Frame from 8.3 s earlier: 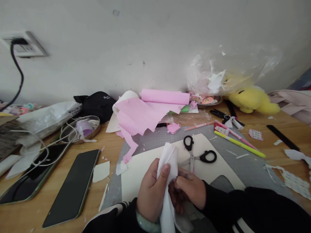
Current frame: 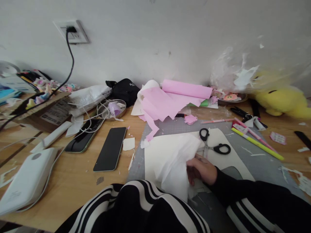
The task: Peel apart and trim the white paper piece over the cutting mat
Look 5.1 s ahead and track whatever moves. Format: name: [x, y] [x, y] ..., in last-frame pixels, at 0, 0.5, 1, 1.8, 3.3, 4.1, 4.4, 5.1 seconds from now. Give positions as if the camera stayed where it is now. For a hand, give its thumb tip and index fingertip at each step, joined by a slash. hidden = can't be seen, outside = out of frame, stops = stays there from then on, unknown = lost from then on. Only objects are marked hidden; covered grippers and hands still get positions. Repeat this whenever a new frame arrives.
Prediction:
white paper piece: [176, 170] [176, 170] [181, 170] [183, 165] [183, 165] [184, 166] stops
right hand: [187, 164]/[186, 164] [187, 164]/[186, 163] [192, 161]/[186, 161] [191, 163]/[186, 161] [186, 165]/[182, 165] [186, 167]/[180, 162] [187, 167]/[184, 166] [186, 166]/[179, 164]

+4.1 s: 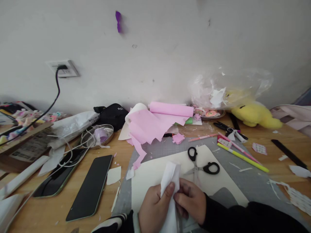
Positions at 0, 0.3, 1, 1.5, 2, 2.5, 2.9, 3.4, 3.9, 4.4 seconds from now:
white paper piece: [172, 197] [171, 197] [172, 199] [166, 195] [171, 197] [167, 195] [170, 197] [165, 195] [172, 199] [163, 195]
left hand: [175, 181]/[186, 203] [171, 180]/[181, 200] [175, 182]/[187, 212] [168, 177]/[172, 198] [173, 181]/[177, 182] [166, 176]/[168, 177] [171, 179]/[180, 194] [165, 175]/[169, 192] [174, 185]/[180, 194] [162, 173]/[165, 186]
right hand: [175, 197]/[169, 192] [176, 197]/[172, 196] [174, 196]/[168, 194] [176, 201]/[176, 200] [175, 193]/[167, 186] [176, 196]/[176, 195] [176, 193]/[167, 185] [179, 202]/[178, 201] [176, 194]/[168, 191] [176, 203]/[173, 204]

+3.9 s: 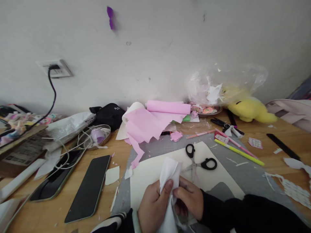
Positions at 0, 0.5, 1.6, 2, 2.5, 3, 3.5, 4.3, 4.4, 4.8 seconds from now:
white paper piece: [171, 195] [161, 191] [169, 193] [168, 192] [168, 191] [169, 193] [164, 192] [169, 193] [168, 193] [166, 192]
left hand: [172, 181]/[178, 189] [159, 170]/[163, 183] [168, 177]/[172, 178] [165, 176]/[167, 176] [168, 177]/[171, 176] [168, 178]/[172, 175] [165, 175]/[167, 175] [168, 179]/[171, 172] [168, 179]/[170, 172] [168, 178]/[172, 185]
right hand: [174, 189]/[166, 187] [174, 198]/[172, 199] [172, 190]/[173, 191] [172, 192]/[173, 193] [176, 194]/[175, 193] [174, 193]/[164, 185] [177, 196]/[175, 192] [173, 192]/[167, 187] [174, 191]/[168, 186] [175, 192]/[170, 191]

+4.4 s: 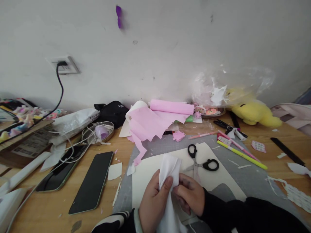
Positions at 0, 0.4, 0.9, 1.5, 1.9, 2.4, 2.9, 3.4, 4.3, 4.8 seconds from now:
left hand: [171, 178]/[173, 172] [170, 177]/[174, 184] [170, 176]/[174, 178] [174, 184]/[174, 171] [172, 180]/[172, 170] [173, 180]/[173, 170] [171, 178]/[175, 176] [173, 179]/[175, 178] [172, 178]/[174, 175] [171, 176]/[174, 176]
right hand: [176, 190]/[170, 186] [177, 191]/[172, 191] [176, 189]/[173, 188] [180, 189]/[176, 188] [180, 186]/[179, 185] [179, 187]/[177, 186] [175, 190]/[176, 191] [171, 188]/[172, 190] [176, 187]/[174, 187] [175, 188]/[173, 189]

